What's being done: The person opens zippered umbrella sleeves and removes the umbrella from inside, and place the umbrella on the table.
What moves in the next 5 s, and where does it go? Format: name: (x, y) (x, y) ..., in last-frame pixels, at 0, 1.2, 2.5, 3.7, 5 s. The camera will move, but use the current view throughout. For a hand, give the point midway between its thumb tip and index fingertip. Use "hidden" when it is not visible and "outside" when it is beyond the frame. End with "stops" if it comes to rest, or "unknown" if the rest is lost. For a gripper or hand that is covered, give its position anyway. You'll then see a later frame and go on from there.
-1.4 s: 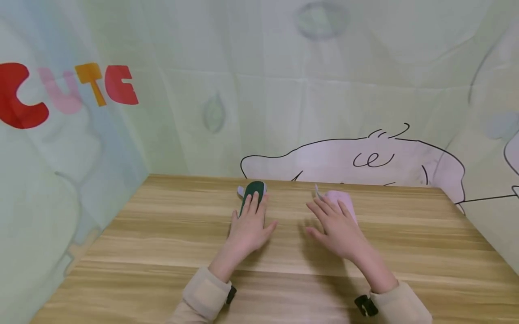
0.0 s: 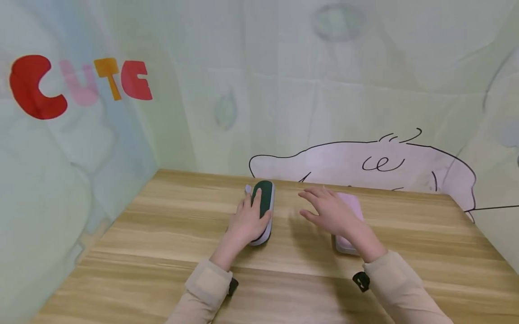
dark green zippered umbrella case: (260, 212) (260, 213) (263, 214) (266, 219) (256, 224)
left hand: (256, 198) (256, 201) (259, 204) (262, 210) (249, 219)
right hand: (289, 201) (274, 194) (265, 187) (261, 187) (262, 196)

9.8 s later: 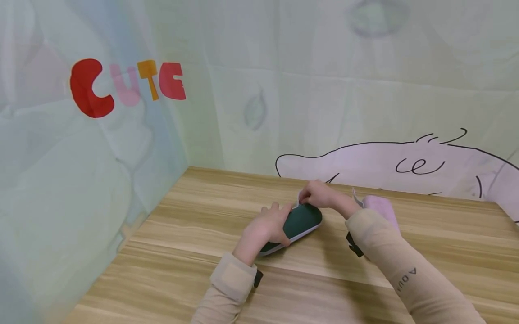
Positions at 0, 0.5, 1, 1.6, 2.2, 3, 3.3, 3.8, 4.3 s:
right hand: (291, 202) (295, 201) (298, 202) (299, 203) (302, 203) (303, 204) (304, 204) (308, 205) (311, 207)

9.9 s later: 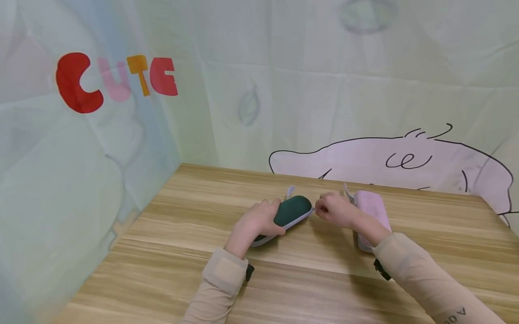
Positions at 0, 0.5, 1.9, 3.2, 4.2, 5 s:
right hand: (307, 211) (305, 210) (303, 209) (300, 211) (299, 213) (297, 214)

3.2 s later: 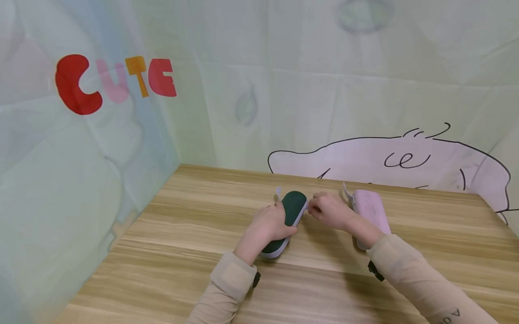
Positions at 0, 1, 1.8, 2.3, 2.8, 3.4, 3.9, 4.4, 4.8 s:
right hand: (300, 211) (299, 213) (296, 214) (296, 212) (297, 214) (297, 215) (296, 218) (295, 220) (294, 222)

